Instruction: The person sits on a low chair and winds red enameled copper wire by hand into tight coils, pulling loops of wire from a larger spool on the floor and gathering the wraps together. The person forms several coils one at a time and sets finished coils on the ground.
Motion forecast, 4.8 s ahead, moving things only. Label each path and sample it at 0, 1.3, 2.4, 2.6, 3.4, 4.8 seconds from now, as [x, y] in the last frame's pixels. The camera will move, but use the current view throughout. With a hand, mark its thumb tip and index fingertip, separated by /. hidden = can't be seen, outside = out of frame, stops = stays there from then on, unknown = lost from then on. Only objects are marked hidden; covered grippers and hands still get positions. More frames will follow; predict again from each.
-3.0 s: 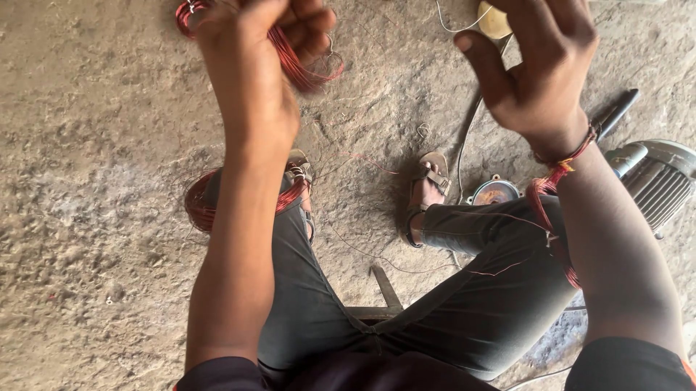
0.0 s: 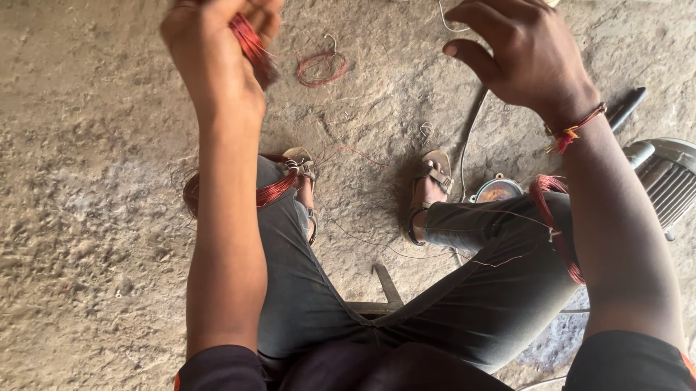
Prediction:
red copper wire coil: [250, 46] hidden hidden [341, 32] [359, 72] [362, 94]
right hand: [444, 46]/[452, 21] [438, 53]/[449, 24] [423, 35]/[424, 19] [464, 20]/[473, 21] [513, 23]/outside unknown

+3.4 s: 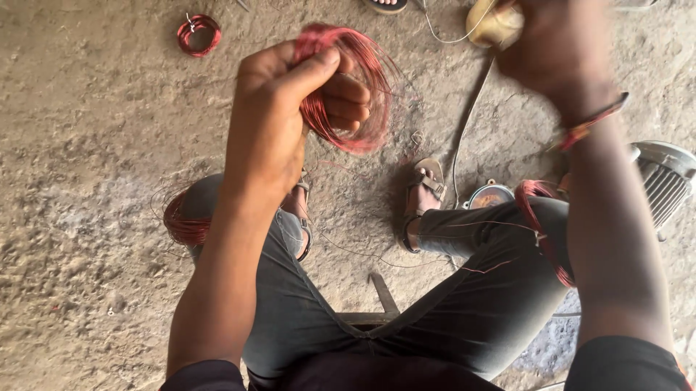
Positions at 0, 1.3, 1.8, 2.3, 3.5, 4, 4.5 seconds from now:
red copper wire coil: [343, 87] [347, 108] [257, 15] [319, 40] hidden hidden hidden
left hand: [327, 54]/[344, 70] [338, 65]/[349, 77] [287, 7]/[294, 13] [348, 46]/[355, 50] [303, 68]/[317, 73] [326, 71]/[338, 75] [332, 13]/[343, 18]

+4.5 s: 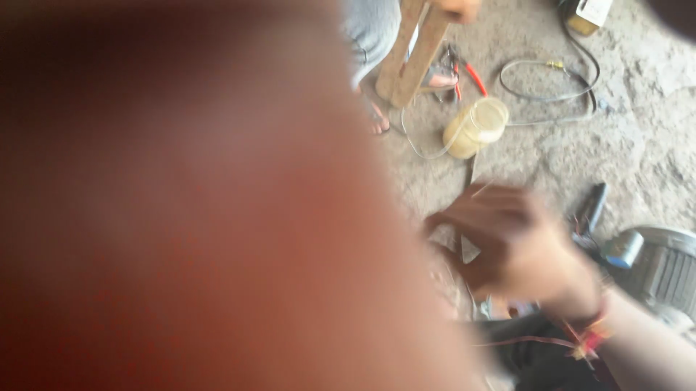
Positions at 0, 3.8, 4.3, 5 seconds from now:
red copper wire coil: hidden [434, 266] [486, 316] [433, 294]
left hand: [315, 154]/[324, 156] [429, 247]/[437, 250] [498, 309]/[501, 309] [445, 286]/[453, 288]
right hand: [452, 238]/[453, 227] [507, 166]/[502, 169] [511, 242]/[522, 235] [493, 277]/[507, 280]

